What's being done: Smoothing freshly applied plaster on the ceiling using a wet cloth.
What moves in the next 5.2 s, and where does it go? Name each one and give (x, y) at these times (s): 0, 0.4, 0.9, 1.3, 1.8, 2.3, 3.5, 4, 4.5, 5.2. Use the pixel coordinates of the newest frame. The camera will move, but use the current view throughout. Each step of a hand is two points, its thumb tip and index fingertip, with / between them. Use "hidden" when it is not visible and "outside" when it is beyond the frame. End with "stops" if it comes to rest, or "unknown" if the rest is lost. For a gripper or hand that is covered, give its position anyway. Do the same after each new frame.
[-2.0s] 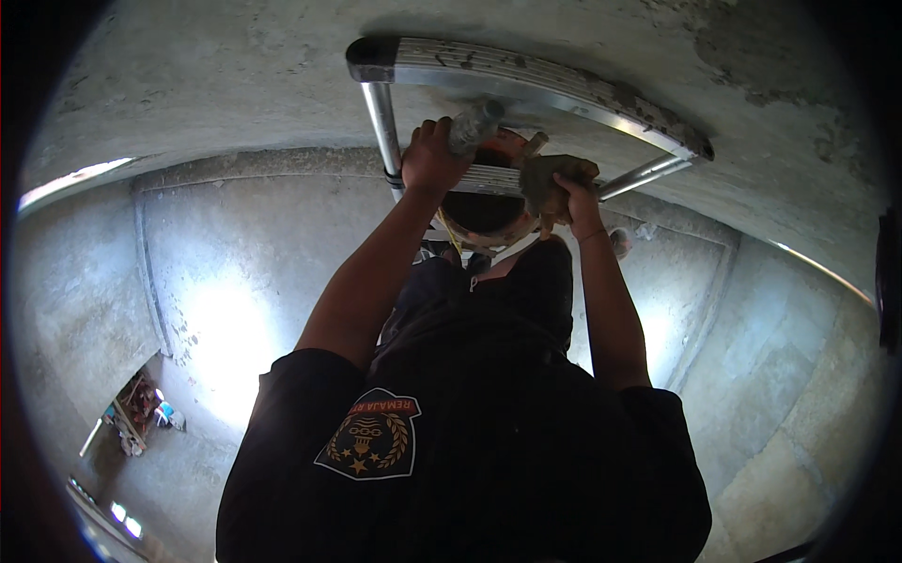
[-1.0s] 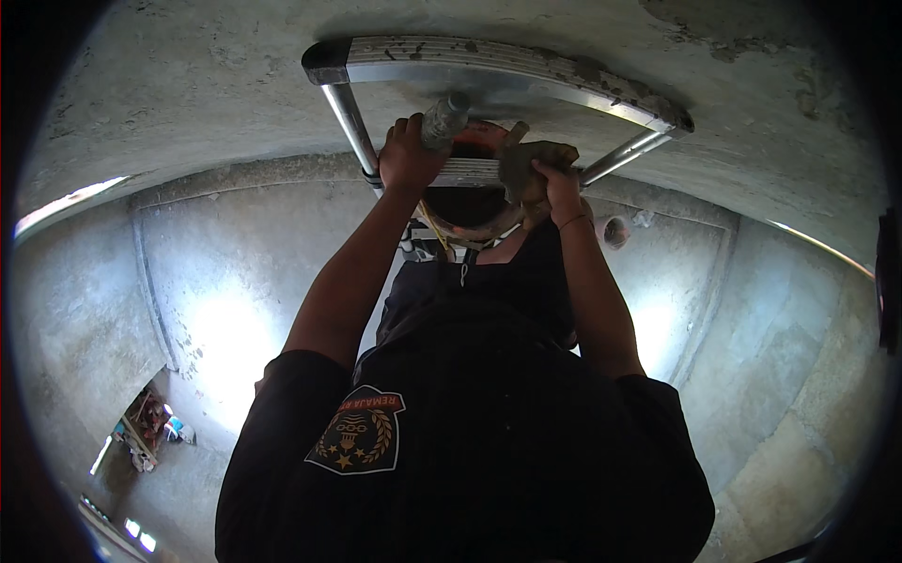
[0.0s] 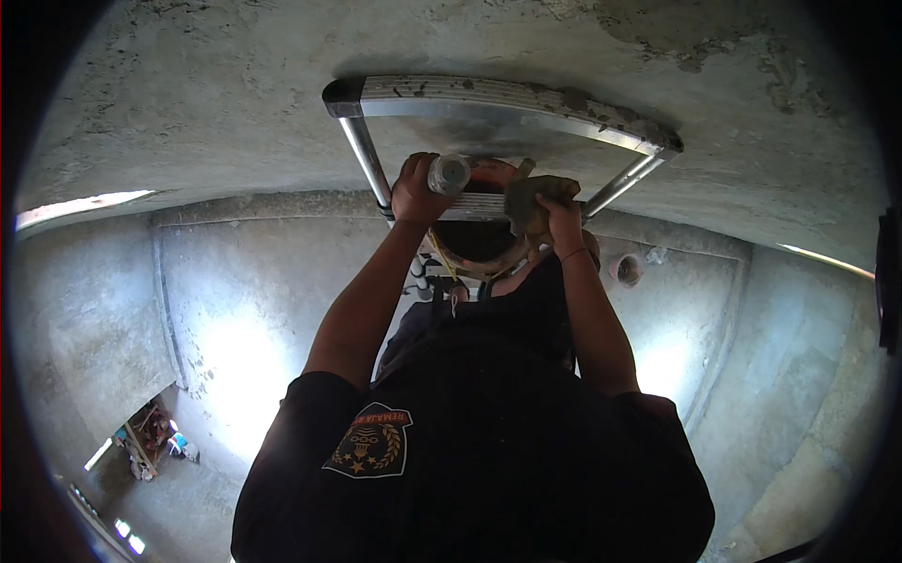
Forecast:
cement-stained plastic water bottle: (445, 176) (439, 197) (414, 252) (398, 282) (380, 288) (365, 293) (356, 287) (332, 282) (342, 276) (339, 319)
crumpled brown rag: (537, 205) (535, 202) (526, 216) (504, 239) (484, 246) (472, 250) (462, 257) (455, 252) (468, 247) (459, 269)
left hand: (456, 185)/(437, 156) (457, 198)/(439, 169) (433, 280)/(410, 221) (412, 315)/(398, 268) (387, 318)/(379, 265) (371, 324)/(359, 273) (353, 319)/(342, 261) (330, 316)/(320, 258) (364, 306)/(343, 248) (349, 352)/(328, 313)
right hand: (538, 193)/(539, 190) (538, 187)/(538, 184) (529, 202)/(527, 190) (510, 231)/(507, 210) (487, 241)/(480, 216) (480, 239)/(465, 217) (469, 246)/(450, 230) (462, 236)/(448, 225) (487, 229)/(470, 206) (477, 242)/(459, 225)

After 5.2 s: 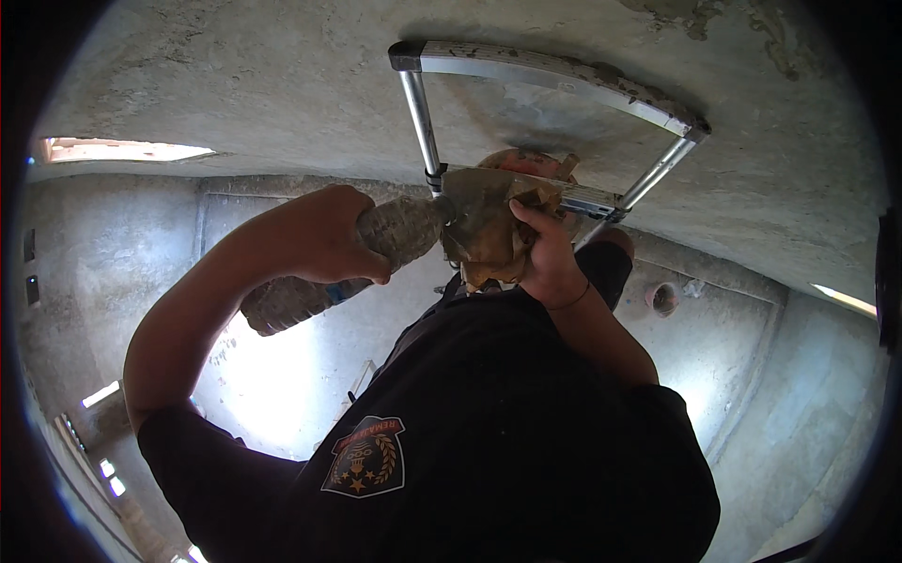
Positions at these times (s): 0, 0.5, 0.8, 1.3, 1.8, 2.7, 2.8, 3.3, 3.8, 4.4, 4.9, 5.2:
cement-stained plastic water bottle: (371, 246) (375, 233) (389, 194) (506, 178) (495, 154) stops
crumpled brown rag: (495, 225) (510, 212) (544, 201) (624, 179) (637, 189) outside outside outside outside outside hidden outside
left hand: (374, 276)/(361, 242) (390, 267)/(379, 221) (421, 216)/(397, 169) (509, 187)/(508, 158) (506, 161)/(487, 146) stops
right hand: (514, 199)/(499, 185) (532, 193)/(514, 174) (579, 185)/(558, 162) (671, 174)/(642, 144) (686, 189)/(655, 159) unknown

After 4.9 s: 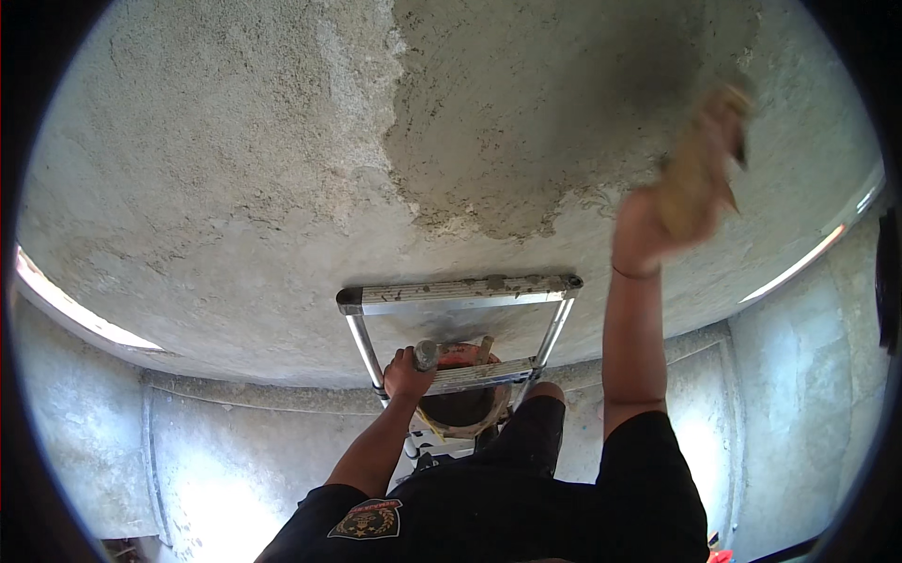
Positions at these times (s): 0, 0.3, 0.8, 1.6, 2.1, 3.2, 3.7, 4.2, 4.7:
crumpled brown rag: (700, 163) (449, 242) (630, 176) (589, 132) (636, 208) (672, 9) (775, 34) outside outside
right hand: (644, 152)/(675, 116) (434, 269)/(421, 246) (595, 173)/(617, 142) (545, 148)/(548, 125) (645, 229)/(670, 209) (619, 14)/outside (728, 14)/outside outside (608, 1)/outside

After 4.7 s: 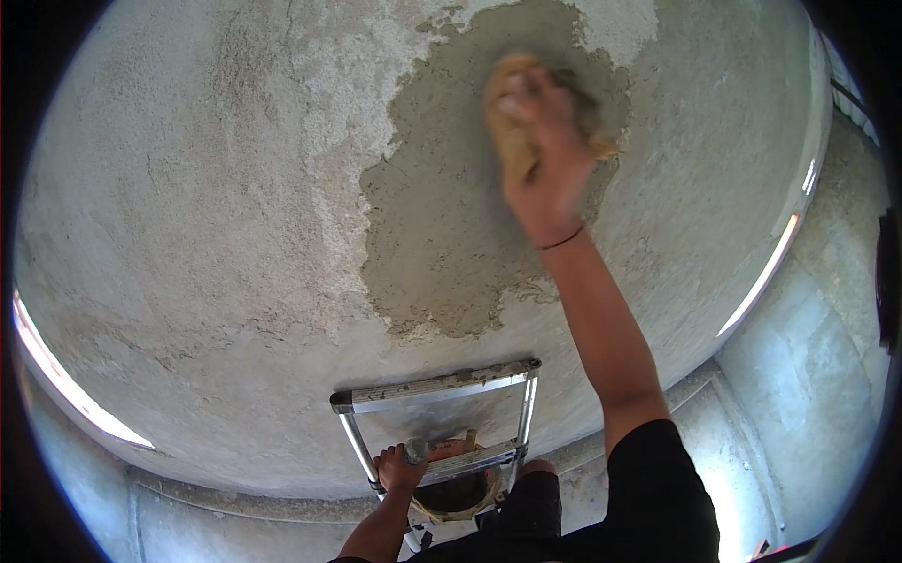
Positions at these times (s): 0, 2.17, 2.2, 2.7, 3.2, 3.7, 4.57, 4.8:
crumpled brown rag: (538, 118) (424, 195) (439, 185) (455, 190) (449, 177) (405, 223) (423, 307) (474, 197)
right hand: (508, 133)/(504, 106) (435, 203)/(411, 191) (439, 197)/(416, 184) (437, 223)/(419, 204) (416, 231)/(405, 218) (394, 258)/(386, 247) (424, 329)/(412, 322) (441, 245)/(430, 224)

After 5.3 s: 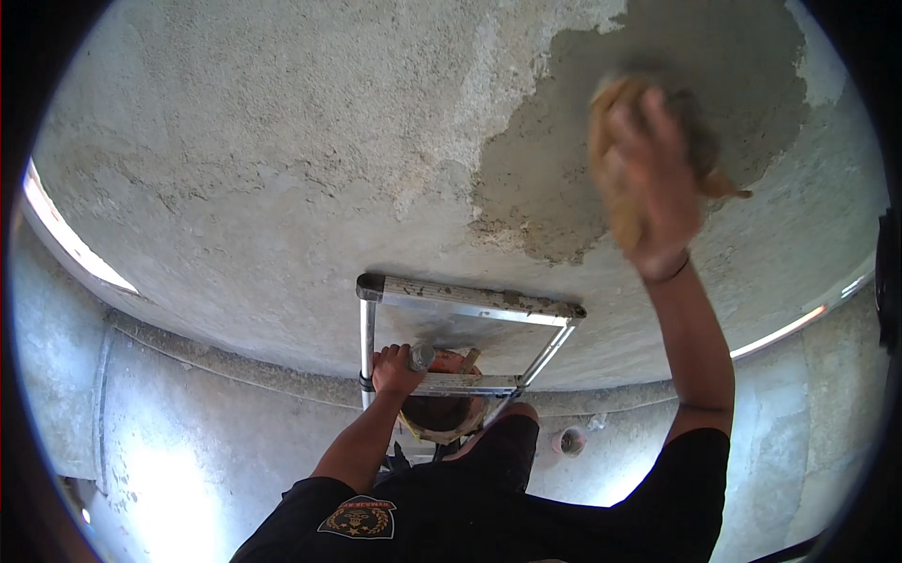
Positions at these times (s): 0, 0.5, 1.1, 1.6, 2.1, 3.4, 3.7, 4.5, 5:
crumpled brown rag: (644, 152) (561, 197) (554, 230) (554, 245) (617, 215) (724, 176) (626, 202) (734, 134) (601, 189)
right hand: (582, 181)/(581, 162) (543, 203)/(538, 183) (538, 246)/(521, 210) (537, 265)/(535, 254) (593, 232)/(594, 221) (690, 165)/(702, 148) (603, 204)/(606, 187) (725, 117)/(747, 94) (575, 202)/(579, 168)

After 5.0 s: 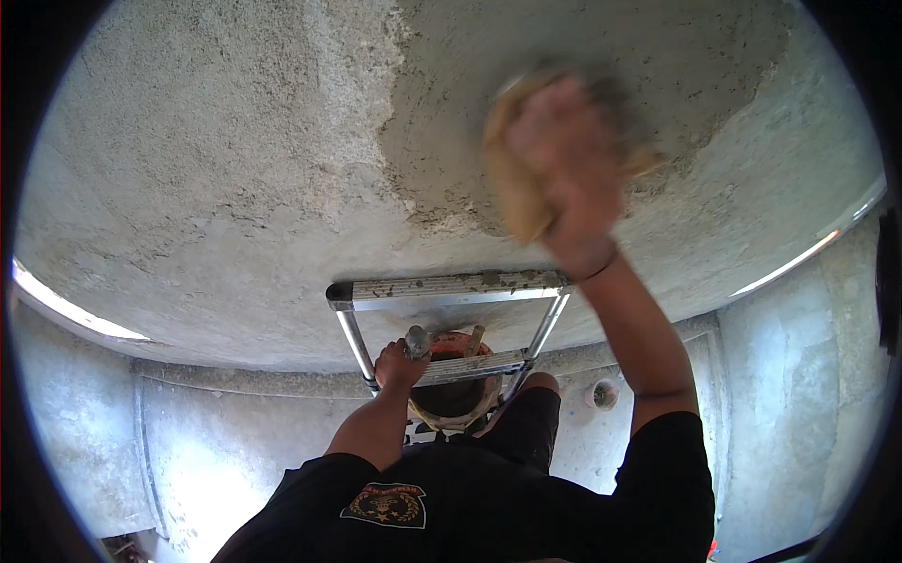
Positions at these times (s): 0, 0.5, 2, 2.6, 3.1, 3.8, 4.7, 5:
crumpled brown rag: (550, 148) (566, 159) (453, 215) (524, 241) (565, 257) (561, 246) (529, 247) (593, 201)
right hand: (523, 169)/(515, 128) (524, 182)/(522, 153) (430, 242)/(428, 226) (526, 252)/(519, 231) (560, 269)/(559, 242) (545, 238)/(557, 205) (527, 244)/(526, 216) (583, 197)/(591, 170)

